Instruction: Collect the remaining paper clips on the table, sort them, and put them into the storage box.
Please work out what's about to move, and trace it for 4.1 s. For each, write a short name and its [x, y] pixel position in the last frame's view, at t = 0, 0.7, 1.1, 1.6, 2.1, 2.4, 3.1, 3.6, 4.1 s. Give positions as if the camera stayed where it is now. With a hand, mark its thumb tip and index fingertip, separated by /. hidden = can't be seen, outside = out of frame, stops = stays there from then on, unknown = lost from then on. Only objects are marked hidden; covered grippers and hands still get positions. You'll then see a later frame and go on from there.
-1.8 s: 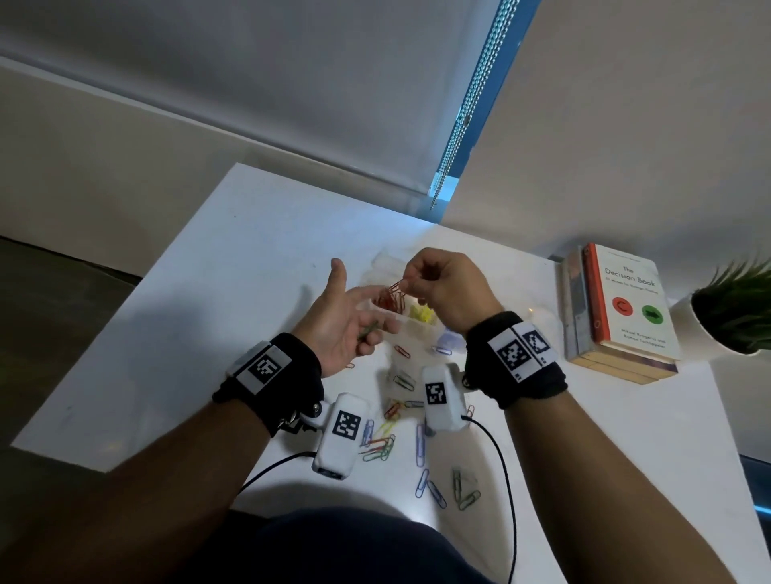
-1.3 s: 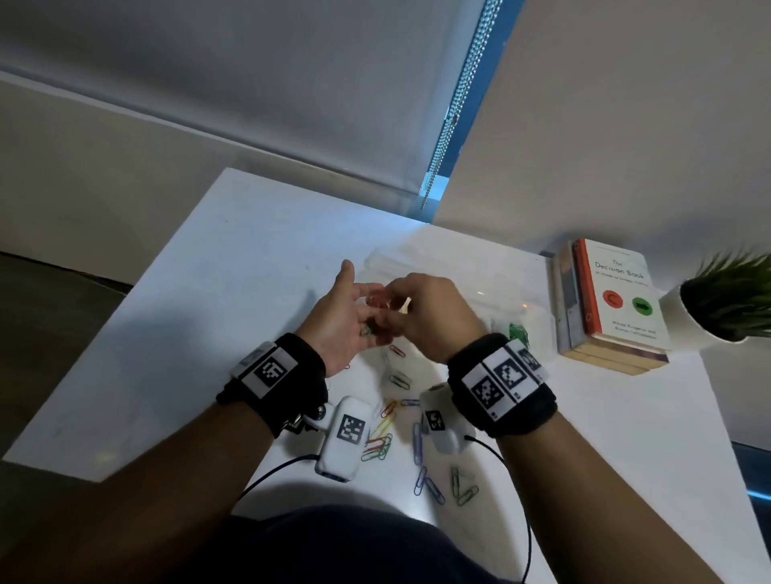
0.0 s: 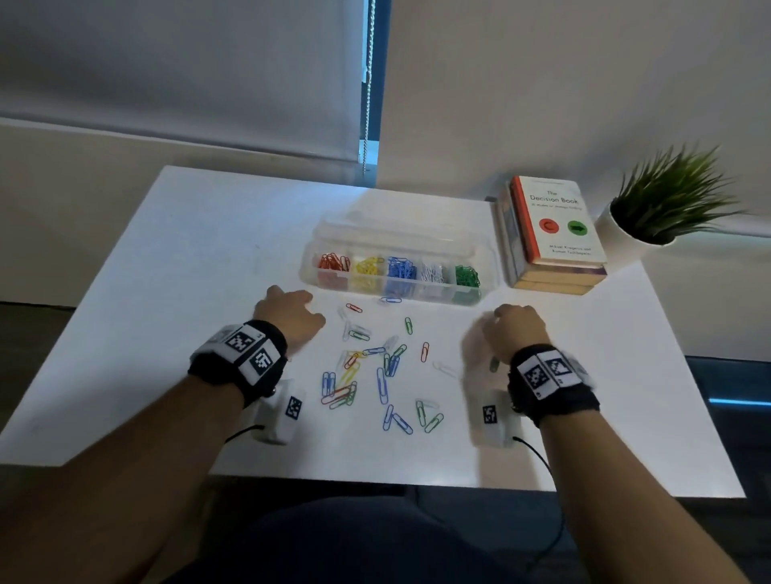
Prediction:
bunch of colored paper clips: [371, 371] [358, 377] [385, 367] [385, 367] [391, 370] [387, 369] [389, 372] [384, 365] [365, 355]
left hand: [317, 315]/[307, 295] [333, 337]/[358, 304] [349, 384]/[340, 327] [347, 350]/[353, 310] [370, 368]/[390, 342] [354, 418]/[372, 344] [370, 403]/[377, 336] [361, 362]/[359, 319] [349, 323]/[349, 310]
right hand: [497, 328]/[498, 322] [380, 335]/[379, 320] [485, 353]/[489, 342] [453, 353]/[452, 339] [409, 364]/[407, 362] [446, 434]/[436, 384] [407, 438]/[411, 381] [382, 408]/[380, 330] [375, 360]/[357, 342]

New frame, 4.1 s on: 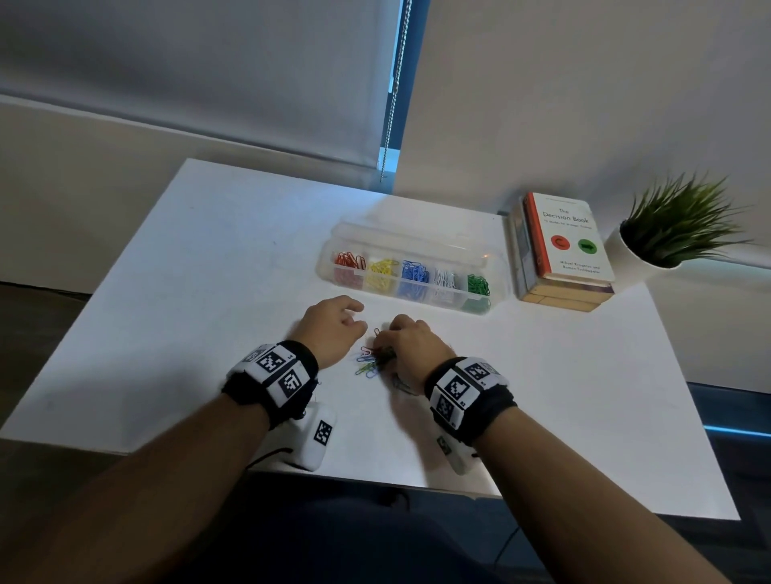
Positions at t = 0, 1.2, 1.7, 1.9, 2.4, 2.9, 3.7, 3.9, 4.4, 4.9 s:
bunch of colored paper clips: [376, 356] [345, 311] [327, 315] [327, 316] [328, 319] [336, 320] [343, 319] [327, 319] [314, 322] [337, 333]
left hand: [363, 323]/[363, 311] [357, 288]/[377, 285] [325, 287]/[349, 293] [325, 287]/[351, 293] [327, 290]/[353, 297] [337, 291]/[360, 300] [354, 301]/[368, 303] [338, 300]/[354, 301] [318, 296]/[341, 304] [344, 314]/[359, 318]
right hand: [386, 362]/[368, 343] [381, 281]/[377, 277] [399, 388]/[355, 339] [400, 367]/[351, 335] [385, 352]/[371, 340] [407, 329]/[404, 331] [406, 346]/[408, 322] [382, 381]/[399, 336] [375, 360]/[361, 346] [384, 318]/[370, 317]

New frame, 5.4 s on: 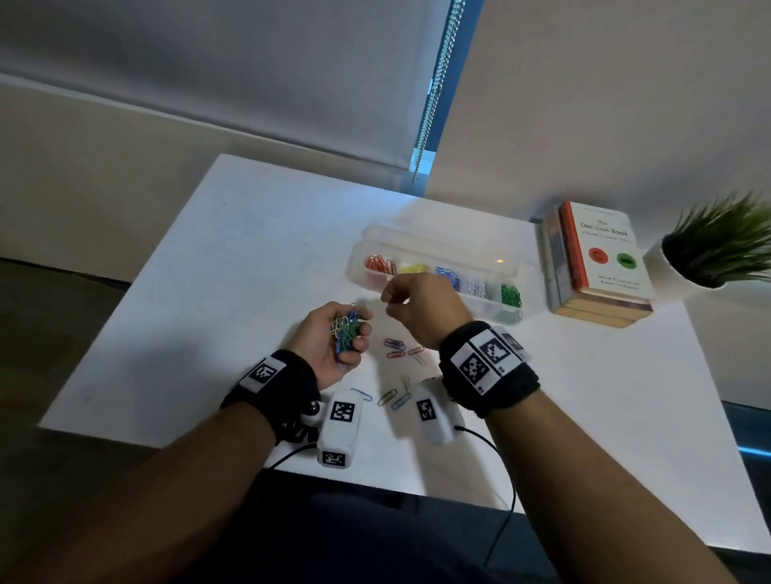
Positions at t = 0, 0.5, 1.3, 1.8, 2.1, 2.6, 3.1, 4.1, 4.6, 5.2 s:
bunch of colored paper clips: [346, 331] [314, 323] [378, 340] [337, 332] [345, 338] [362, 345] [394, 358] [365, 349] [357, 344] [360, 345]
red paper clips: hidden hidden hidden hidden hidden hidden hidden [417, 360] [407, 357] [393, 347]
left hand: [354, 313]/[368, 317] [319, 305]/[337, 308] [391, 318]/[395, 324] [343, 311]/[362, 316] [351, 320]/[371, 325] [367, 327]/[387, 335] [409, 337]/[418, 347] [378, 328]/[389, 336] [366, 322]/[380, 330] [367, 323]/[384, 330]
right hand: [391, 305]/[381, 300] [373, 294]/[371, 291] [394, 323]/[394, 325] [394, 404]/[382, 357] [400, 378]/[389, 382] [419, 354]/[412, 357] [437, 341]/[437, 333] [461, 391]/[456, 395] [415, 359]/[400, 350] [422, 359]/[417, 345]

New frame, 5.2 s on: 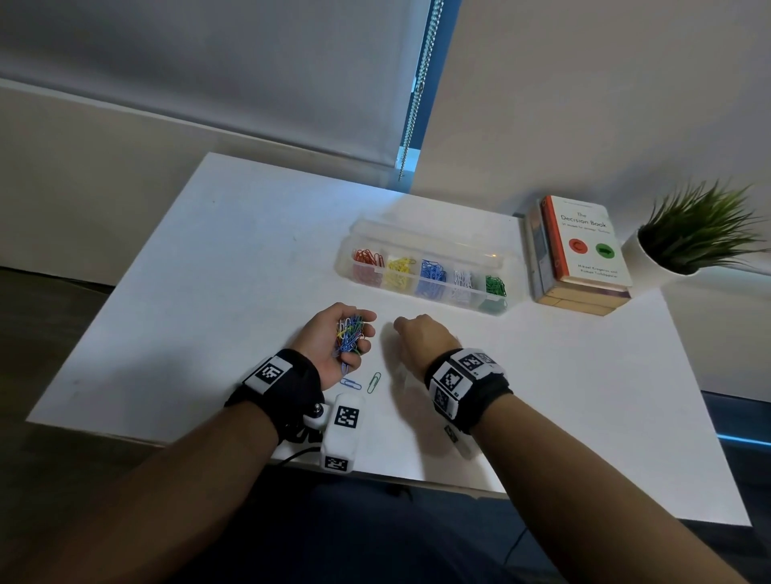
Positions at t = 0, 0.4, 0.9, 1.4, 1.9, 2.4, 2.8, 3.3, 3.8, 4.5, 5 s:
bunch of colored paper clips: [349, 335] [358, 339] [347, 338] [341, 340] [341, 339] [322, 342] [315, 338] [313, 334] [315, 334] [351, 309] [379, 288]
blue paper clip: [352, 384] [352, 384] [352, 384] [352, 384] [352, 384] [352, 384] [352, 384] [352, 384] [346, 376] [441, 263] hidden
left hand: [356, 314]/[372, 320] [367, 319]/[372, 326] [359, 319]/[371, 327] [348, 319]/[363, 327] [348, 315]/[364, 326] [332, 323]/[344, 329] [322, 317]/[336, 322] [320, 313]/[333, 319] [324, 313]/[336, 318] [361, 288]/[372, 292] [385, 268]/[401, 275]
right hand: [411, 348]/[405, 335] [378, 330]/[375, 326] [421, 386]/[397, 369] [401, 372]/[403, 379] [396, 360]/[396, 353] [381, 362]/[368, 356] [383, 385]/[373, 387] [380, 383]/[366, 388] [354, 378]/[348, 380] [444, 262]/[442, 266] [467, 263]/[468, 269]

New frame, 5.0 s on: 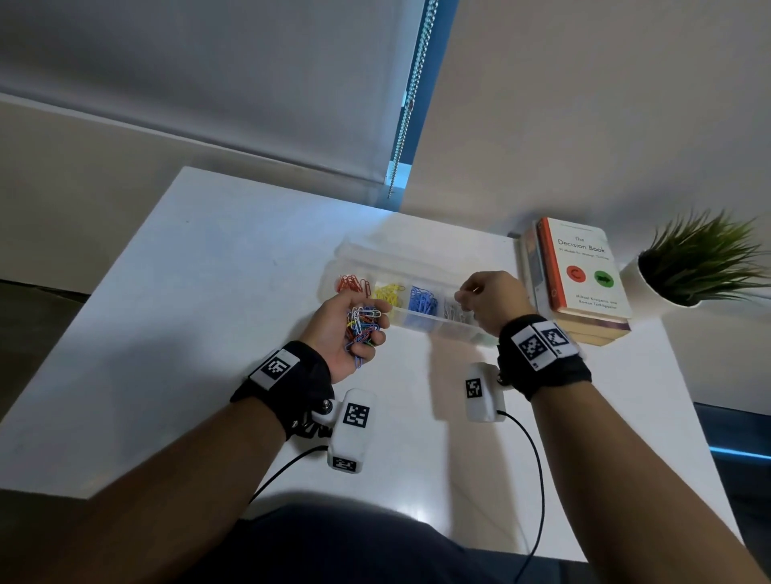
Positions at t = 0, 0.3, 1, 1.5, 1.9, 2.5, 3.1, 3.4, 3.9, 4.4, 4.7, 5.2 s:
bunch of colored paper clips: [363, 325] [380, 322] [381, 322] [395, 317] [398, 319] [392, 323] [384, 318] [388, 318] [394, 317] [390, 315] [390, 314] [396, 322]
white paper clip: hidden hidden hidden hidden hidden hidden hidden hidden [403, 302] [465, 306] hidden hidden
left hand: [369, 302]/[387, 311] [382, 299]/[405, 310] [387, 299]/[406, 308] [395, 294]/[422, 306] [395, 292]/[427, 309] [387, 283]/[417, 310] [380, 281]/[400, 301] [384, 283]/[405, 303] [393, 289]/[416, 302] [385, 287]/[416, 302] [384, 285]/[417, 303] [400, 290]/[420, 308]
right hand: [459, 294]/[459, 301] [488, 284]/[478, 290] [460, 306]/[462, 308] [510, 294]/[512, 302] [460, 288]/[463, 290] [420, 297]/[420, 294] [395, 322]/[392, 320] [395, 318]/[397, 325] [410, 306]/[410, 318] [472, 299]/[465, 303] [468, 290]/[463, 289] [413, 308]/[414, 314]

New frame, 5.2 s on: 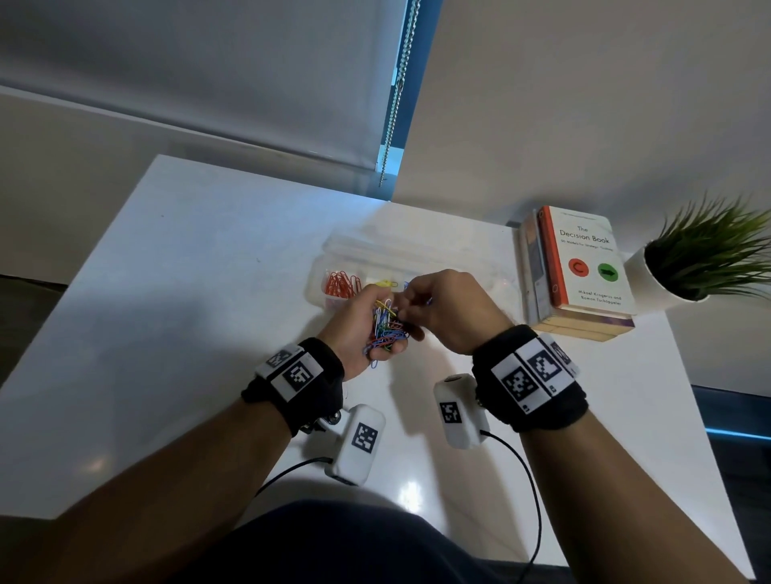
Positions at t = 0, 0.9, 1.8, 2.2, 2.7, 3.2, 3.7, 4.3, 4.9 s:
bunch of colored paper clips: [385, 326] [369, 321] [373, 333] [351, 327] [353, 322] [371, 323] [380, 327] stops
yellow paper clip: hidden hidden [401, 284] [383, 286] hidden hidden hidden hidden hidden
white paper clip: hidden hidden [375, 339] [356, 330] [372, 320] [389, 308] [428, 300] hidden hidden
left hand: [390, 291]/[411, 311] [363, 282]/[401, 297] [384, 300]/[394, 318] [346, 286]/[374, 312] [357, 292]/[361, 307] [373, 293]/[393, 308] [394, 305]/[401, 308] [404, 305]/[414, 315] [381, 276]/[412, 315]
right hand: [404, 311]/[405, 318] [421, 274]/[419, 276] [403, 278]/[407, 284] [384, 271]/[388, 267] [366, 334]/[366, 327] [405, 317]/[400, 320] [448, 298]/[442, 304] [428, 296]/[428, 298] [417, 299]/[417, 301]

